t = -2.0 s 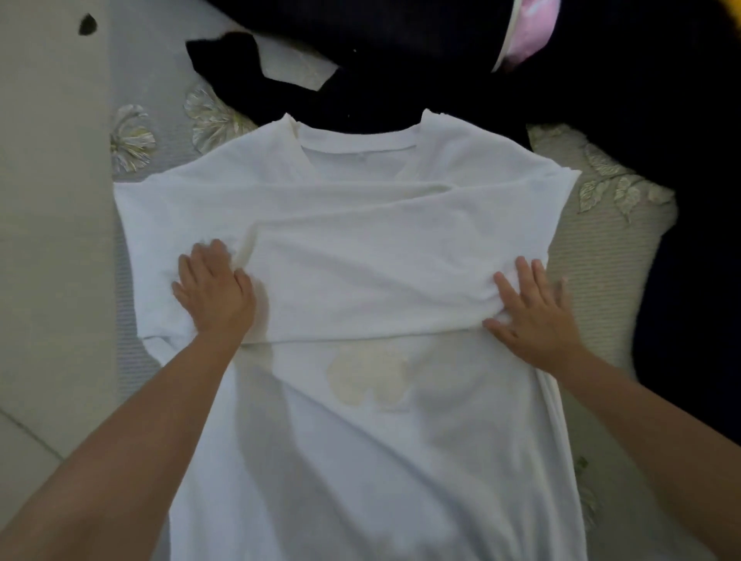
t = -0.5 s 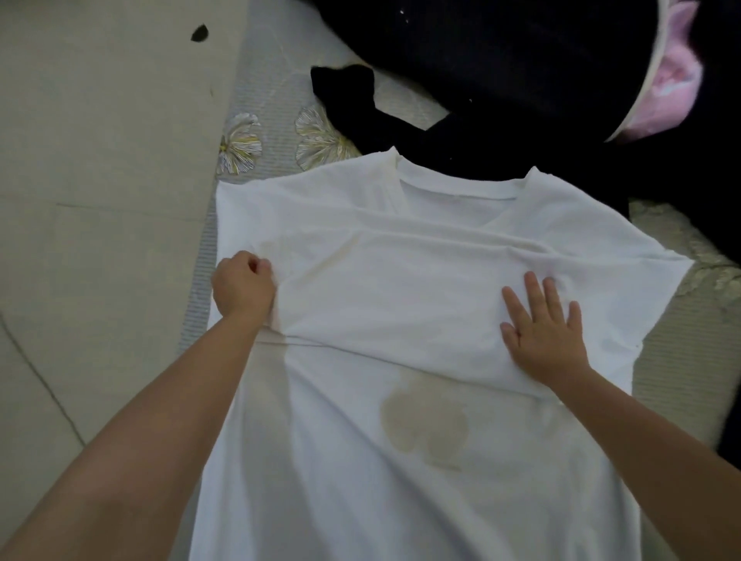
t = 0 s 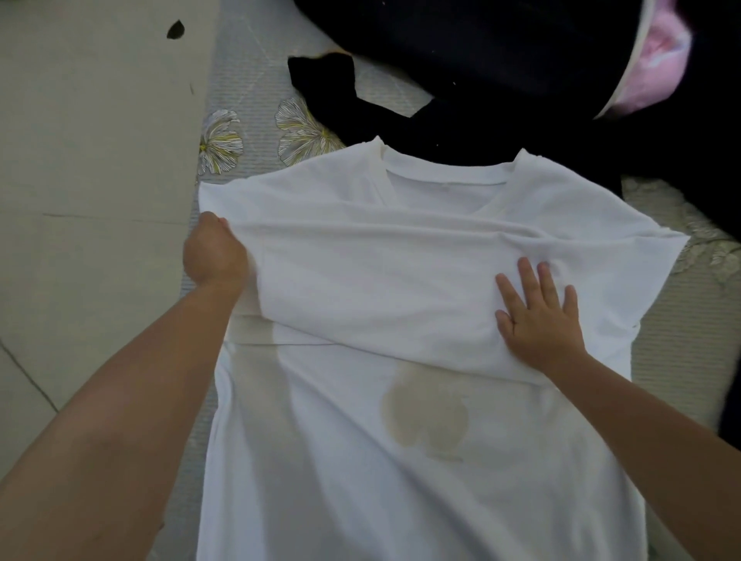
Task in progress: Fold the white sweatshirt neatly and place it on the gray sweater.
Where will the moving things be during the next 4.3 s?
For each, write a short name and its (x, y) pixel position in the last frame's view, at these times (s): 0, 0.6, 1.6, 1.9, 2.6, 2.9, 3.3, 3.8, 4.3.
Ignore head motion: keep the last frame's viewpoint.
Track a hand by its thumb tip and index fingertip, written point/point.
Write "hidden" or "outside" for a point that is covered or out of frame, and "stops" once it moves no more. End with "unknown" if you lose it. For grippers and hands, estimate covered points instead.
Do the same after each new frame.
white sweatshirt: (423, 364) (420, 365) (535, 401) (552, 394) (492, 391) (459, 386) (462, 380) (428, 446) (425, 492)
left hand: (214, 218)/(206, 225) (364, 306)/(346, 273) (664, 221)/(633, 221) (656, 220)/(627, 225) (463, 320)/(423, 282) (456, 311)/(415, 275) (480, 441)/(448, 385) outside outside
right hand: (499, 309)/(499, 271) (505, 322)/(517, 297) (626, 406)/(622, 406) (633, 409)/(630, 409) (602, 358)/(612, 319) (611, 347)/(635, 310) (613, 506)/(633, 463) outside outside

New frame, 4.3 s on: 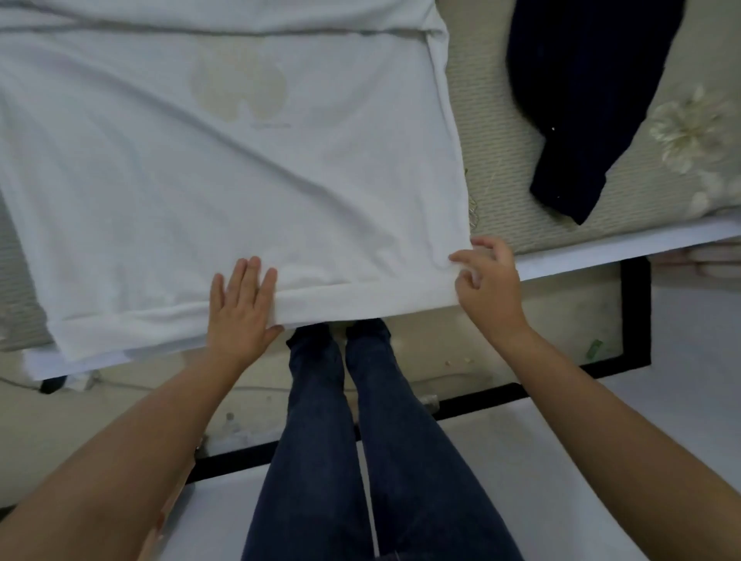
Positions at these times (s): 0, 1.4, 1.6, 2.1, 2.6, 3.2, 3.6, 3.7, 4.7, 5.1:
white sweatshirt: (237, 121) (189, 102) (175, 81) outside outside outside outside outside outside (241, 62)
left hand: (270, 346)/(262, 283) (65, 345)/(94, 314) (36, 322)/(70, 307) outside outside outside outside outside (6, 62)/(44, 43) (81, 212)/(117, 194)
right hand: (470, 271)/(452, 257) (408, 273)/(398, 271) (406, 280)/(400, 274) outside outside outside outside outside (356, 80)/(327, 36) (376, 192)/(354, 149)

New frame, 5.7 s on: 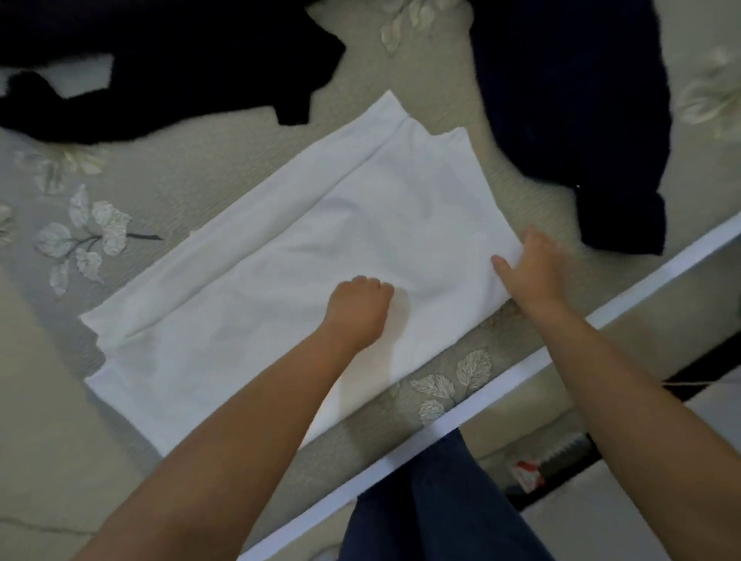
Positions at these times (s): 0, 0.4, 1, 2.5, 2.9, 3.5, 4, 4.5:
white sweatshirt: (307, 283) (372, 283) (325, 306) (221, 341) (233, 334) (242, 339) (336, 367) outside
left hand: (375, 296)/(383, 287) (439, 153)/(480, 114) (353, 193)/(356, 196) (117, 421)/(143, 388) (143, 427)/(165, 397) (193, 417)/(206, 398) (272, 345)/(349, 285) unknown
right hand: (495, 256)/(523, 235) (499, 254)/(504, 253) (448, 322)/(467, 309) (169, 521)/(197, 448) (209, 466)/(200, 422) (289, 478)/(272, 424) (475, 432)/(471, 346) unknown

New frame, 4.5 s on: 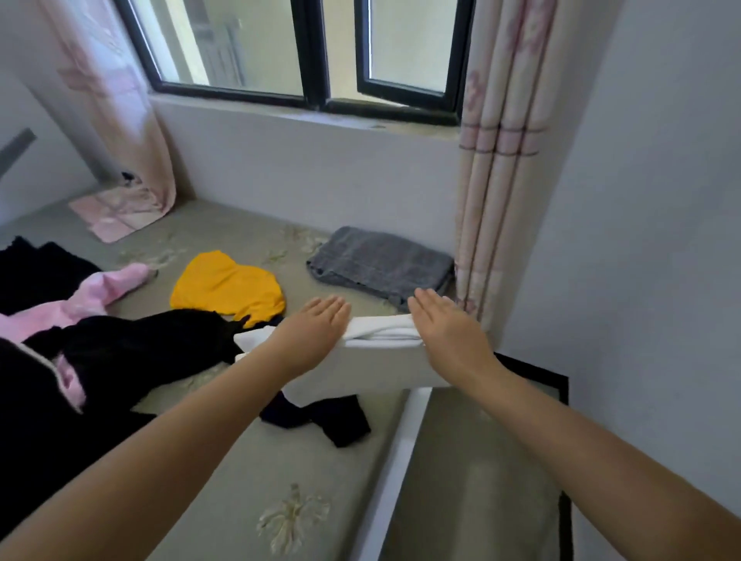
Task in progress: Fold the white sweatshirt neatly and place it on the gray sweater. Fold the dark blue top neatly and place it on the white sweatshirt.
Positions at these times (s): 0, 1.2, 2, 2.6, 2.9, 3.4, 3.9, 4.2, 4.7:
white sweatshirt: (361, 349) (386, 247) (371, 269) stops
dark blue top: (324, 414) (324, 414) (324, 414) (324, 414) (279, 378) (254, 395) (260, 396) (281, 403) (277, 411)
left hand: (331, 320)/(352, 289) (358, 263)/(362, 249) (331, 334)/(317, 326) (263, 481)/(232, 506) (263, 499)/(237, 514) (265, 494)/(236, 510) (298, 448)/(306, 452) (246, 491)/(251, 479) (181, 485)/(166, 494)
right hand: (451, 346)/(430, 316) (392, 272)/(392, 256) (365, 306)/(355, 299) (311, 369)/(319, 343) (305, 370)/(301, 367) (295, 431)/(281, 439) (271, 403)/(259, 406) (292, 374)/(291, 379) (253, 365)/(261, 369)

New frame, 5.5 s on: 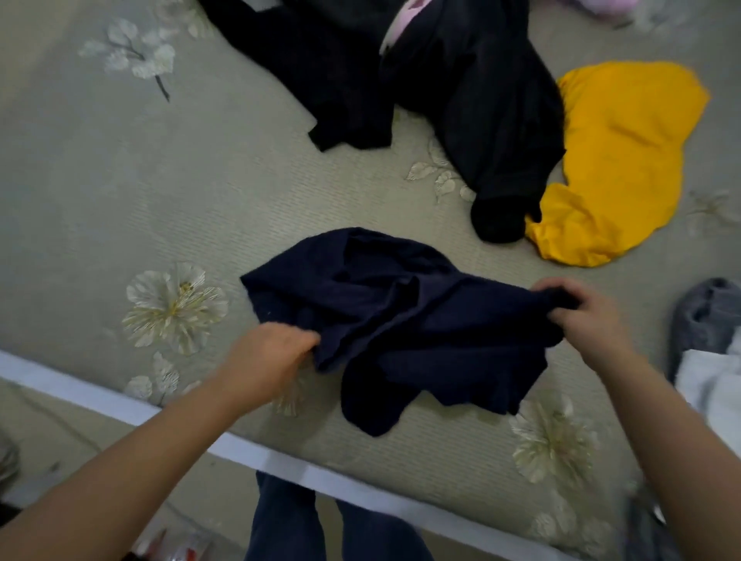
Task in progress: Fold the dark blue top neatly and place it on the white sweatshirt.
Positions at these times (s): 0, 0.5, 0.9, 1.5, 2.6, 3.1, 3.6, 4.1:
dark blue top: (399, 324) (427, 317) (436, 310) (469, 406) (660, 245) hidden (222, 308) (291, 228)
left hand: (307, 342)/(308, 350) (353, 339)/(360, 326) (377, 319)/(385, 305) (535, 350)/(528, 345) unknown
right hand: (552, 313)/(528, 287) (442, 371)/(484, 350) (418, 374)/(424, 376) (548, 491)/(556, 487) unknown

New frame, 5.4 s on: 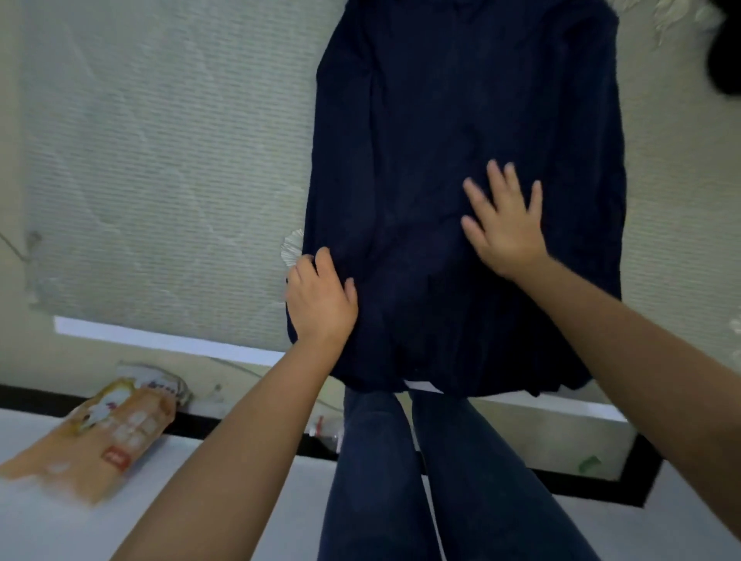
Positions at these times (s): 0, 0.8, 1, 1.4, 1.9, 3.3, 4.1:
dark blue top: (463, 191) (434, 199) (431, 210) (456, 196) (453, 220) (446, 235) (441, 207)
left hand: (344, 279)/(321, 248) (316, 302)/(294, 271) (328, 287)/(304, 261) (320, 286)/(320, 284) (330, 335)/(324, 336) (273, 348)/(242, 353) (195, 213)/(129, 196)
right hand: (463, 219)/(470, 181) (515, 348)/(535, 325) (545, 345)/(569, 343) (649, 349)/(660, 349) (577, 353)/(572, 343) (508, 357)/(514, 323) (359, 211)/(371, 167)

